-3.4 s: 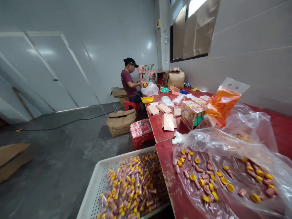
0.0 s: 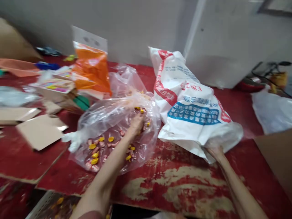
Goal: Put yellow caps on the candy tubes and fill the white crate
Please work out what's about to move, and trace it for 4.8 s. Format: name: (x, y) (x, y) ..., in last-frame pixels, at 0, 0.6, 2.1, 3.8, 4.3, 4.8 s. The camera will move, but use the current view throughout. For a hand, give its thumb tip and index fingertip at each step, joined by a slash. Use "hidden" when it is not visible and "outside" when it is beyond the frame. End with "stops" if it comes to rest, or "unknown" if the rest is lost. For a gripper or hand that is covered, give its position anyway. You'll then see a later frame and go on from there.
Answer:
left hand: (143, 119)/(146, 120) (167, 169)/(164, 160) (173, 179)/(174, 170) (144, 116)/(144, 113) (141, 121)/(140, 117) (146, 144)/(144, 141)
right hand: (201, 140)/(204, 140) (192, 170)/(197, 163) unknown

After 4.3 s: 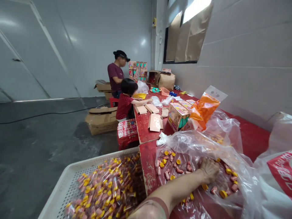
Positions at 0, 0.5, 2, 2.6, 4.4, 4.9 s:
pink candy with yellow cap: hidden (222, 209) outside outside hidden hidden
left hand: (218, 174)/(218, 169) (224, 215)/(220, 207) outside outside (231, 183)/(232, 179) (219, 195)/(212, 187)

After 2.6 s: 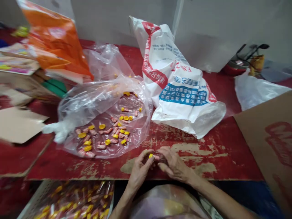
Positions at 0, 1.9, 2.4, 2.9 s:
pink candy with yellow cap: hidden hidden (132, 119) (158, 148)
left hand: (153, 157)/(153, 152) (141, 104)/(140, 101) (129, 121)/(127, 120) (157, 149)/(154, 146)

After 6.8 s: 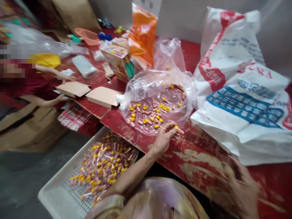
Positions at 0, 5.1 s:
left hand: (177, 129)/(176, 125) (128, 139)/(126, 134)
right hand: (217, 164)/(219, 157) (180, 150)/(179, 142)

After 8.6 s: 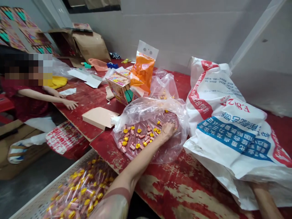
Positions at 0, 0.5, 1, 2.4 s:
pink candy with yellow cap: hidden (167, 128) (175, 172) (197, 196)
left hand: (177, 128)/(175, 129) (166, 132)/(168, 129) (173, 175)/(172, 167) (175, 182)/(179, 174)

